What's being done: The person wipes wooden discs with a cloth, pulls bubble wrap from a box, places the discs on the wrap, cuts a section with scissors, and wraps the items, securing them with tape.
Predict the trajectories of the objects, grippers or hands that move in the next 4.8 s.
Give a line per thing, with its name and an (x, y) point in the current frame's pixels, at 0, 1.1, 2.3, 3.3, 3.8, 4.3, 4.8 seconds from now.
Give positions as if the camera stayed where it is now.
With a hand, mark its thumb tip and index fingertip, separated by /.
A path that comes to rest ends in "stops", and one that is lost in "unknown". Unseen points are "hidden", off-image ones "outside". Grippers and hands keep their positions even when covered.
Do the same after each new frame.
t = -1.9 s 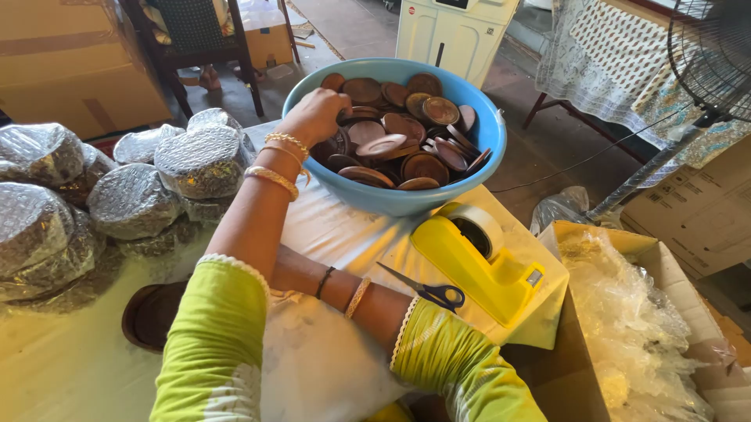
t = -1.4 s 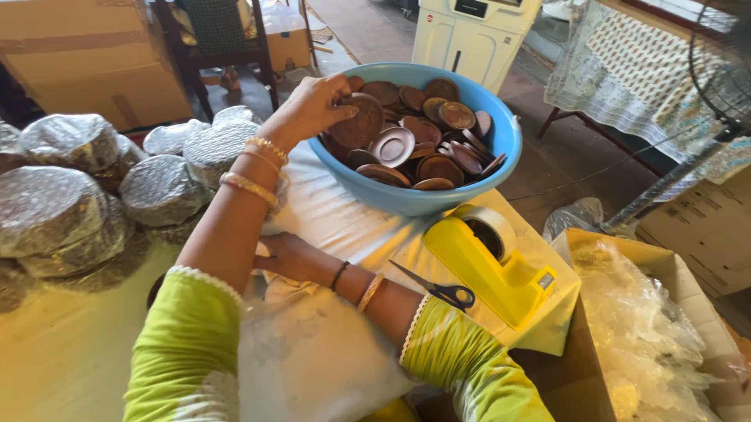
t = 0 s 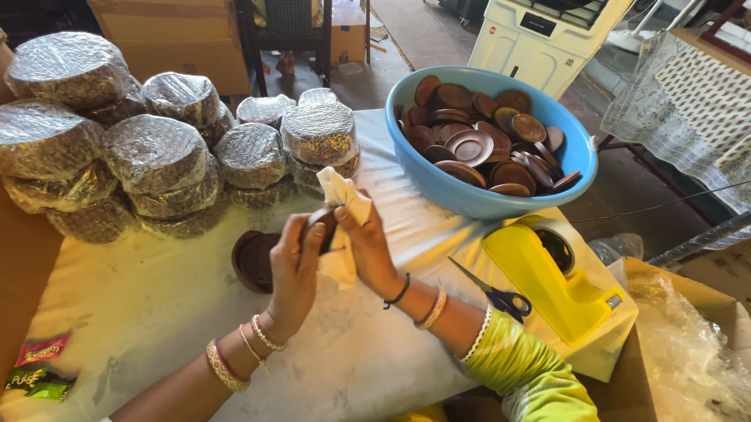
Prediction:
brown wooden disc: (320, 229) (262, 246) (280, 250) (281, 259) stops
white wiping cloth: (341, 223) (360, 211) (356, 231) (446, 220) (417, 237) (432, 225) (432, 225)
left hand: (320, 227)/(322, 225) (273, 210)/(275, 205) (273, 265)/(282, 229) (304, 257)/(306, 248) (409, 408)/(436, 351) (421, 410)/(447, 351) (448, 418)/(473, 360)
right hand: (342, 209)/(339, 194) (376, 185)/(349, 179) (341, 198)/(352, 208) (381, 209)/(385, 197) (378, 193)/(391, 192) (436, 271)/(446, 270) outside

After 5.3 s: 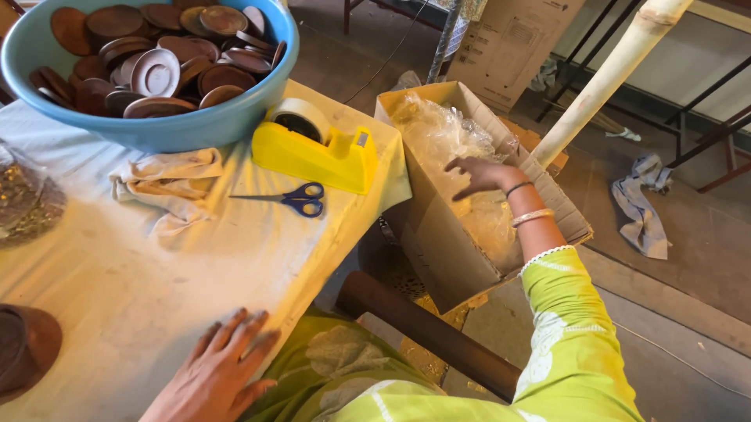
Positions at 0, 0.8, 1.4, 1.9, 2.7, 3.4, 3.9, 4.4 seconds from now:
bubble wrap sheet: hidden (468, 168) (427, 171) (414, 183) (273, 254) (76, 266) (59, 273) (49, 304)
left hand: (270, 382)/(277, 330) (439, 217)/(441, 168) (425, 165)/(430, 149) (406, 170)/(397, 159) (237, 201)/(250, 173) outside outside outside
right hand: (454, 197)/(450, 173) (479, 135)/(479, 132) (436, 181)/(429, 158) (438, 192)/(432, 182) (407, 142)/(412, 138) (99, 208)/(80, 208) (80, 215)/(99, 207) (46, 277)/(48, 262)

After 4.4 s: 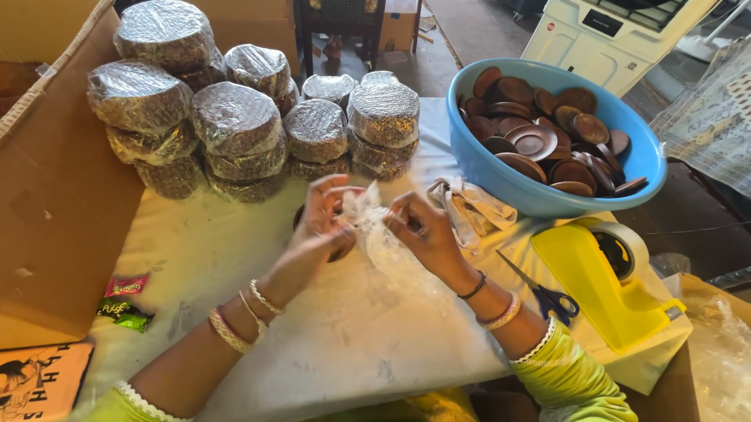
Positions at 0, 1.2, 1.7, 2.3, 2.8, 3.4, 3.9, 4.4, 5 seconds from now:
bubble wrap sheet: (385, 244) (350, 284) (340, 293) (355, 301) (341, 311) (326, 339) (313, 351) (316, 354) (316, 347)
blue-handled scissors: (541, 292) (541, 292) (541, 292) (542, 293) (543, 294) (464, 330) (451, 331) (449, 333) (472, 303)
left hand: (358, 223)/(351, 180) (361, 241)/(351, 232) (381, 239)/(369, 229) (385, 271)/(402, 240) (381, 279)/(406, 244) (383, 307)/(417, 270) (381, 330)/(426, 289) (386, 342)/(432, 295) (383, 317)/(422, 270)
right hand: (386, 223)/(393, 216) (404, 208)/(407, 200) (397, 217)/(401, 207) (488, 252)/(490, 245) (554, 318)/(553, 289) (483, 361)/(460, 322) (472, 367)/(443, 328) (467, 366)/(442, 332) (474, 333)/(471, 297)

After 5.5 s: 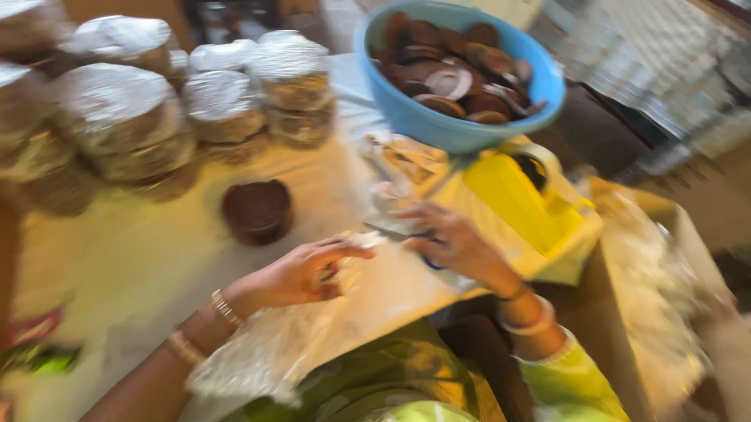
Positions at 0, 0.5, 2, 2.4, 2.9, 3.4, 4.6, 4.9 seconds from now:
bubble wrap sheet: (276, 340) (316, 318) (285, 298) (262, 272) (297, 200) (267, 216) (274, 235) (263, 226)
blue-handled scissors: (411, 240) (391, 235) stops
small plastic scrap: (393, 199) (585, 162) hidden hidden hidden hidden hidden hidden
left hand: (340, 293)/(370, 259) (341, 299)/(370, 270) (314, 224)/(315, 195) (257, 186)/(243, 163) (254, 187)/(237, 152) (244, 170)/(233, 151) (256, 178)/(249, 176) (202, 158)/(203, 158)
right hand: (404, 249)/(396, 221) (595, 176)/(607, 177) (623, 171)/(617, 167) (264, 232)/(275, 213) (307, 155)/(295, 153) (287, 167)/(277, 131) (273, 196)/(286, 185) (280, 189)/(296, 184)

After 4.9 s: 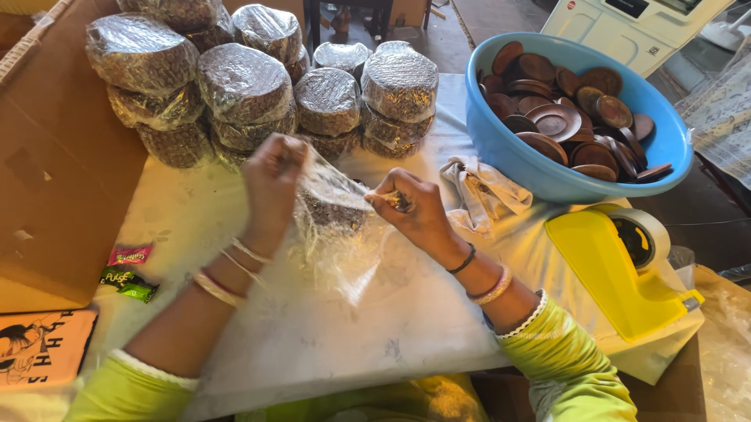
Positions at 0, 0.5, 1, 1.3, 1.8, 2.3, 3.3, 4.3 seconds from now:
bubble wrap sheet: (343, 229) (350, 239) (360, 242) (360, 254) (351, 249) (342, 252) (341, 251) (346, 246)
left hand: (307, 152)/(308, 152) (331, 162)/(333, 162) (338, 170)/(335, 157) (368, 207)/(355, 169) (363, 202)/(348, 191) (359, 200)/(350, 185) (354, 192)/(343, 183) (354, 190)/(340, 187)
right hand: (369, 198)/(384, 196) (394, 172)/(400, 154) (391, 181)/(395, 184) (383, 188)/(383, 182) (394, 183)/(389, 182) (380, 199)/(374, 193) (378, 197)/(375, 195) (381, 191)/(375, 177)

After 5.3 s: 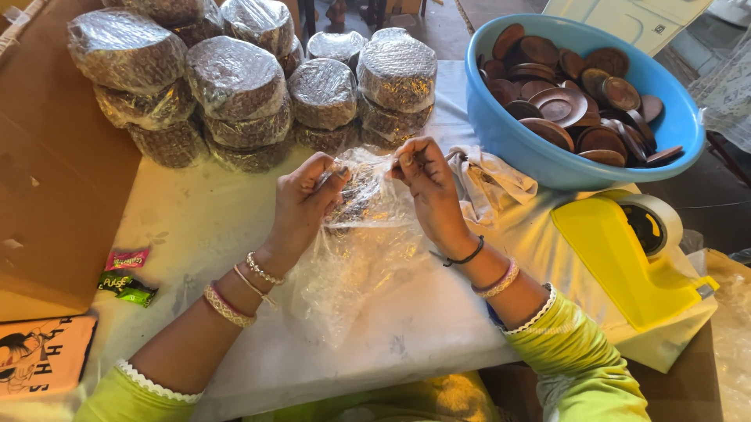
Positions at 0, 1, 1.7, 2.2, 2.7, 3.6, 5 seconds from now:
bubble wrap sheet: (358, 240) (366, 229) (373, 219) (363, 193) (372, 208) (383, 243) (377, 235)
left hand: (345, 174)/(336, 186) (340, 166)/(330, 176) (356, 218)/(351, 191) (302, 174)/(309, 146) (308, 186)/(313, 153) (352, 191)/(349, 184) (336, 191)/(358, 174)
right hand: (408, 155)/(403, 156) (453, 137)/(421, 130) (415, 149)/(416, 150) (450, 123)/(445, 137) (437, 147)/(435, 134) (382, 177)/(384, 175) (406, 166)/(413, 157)

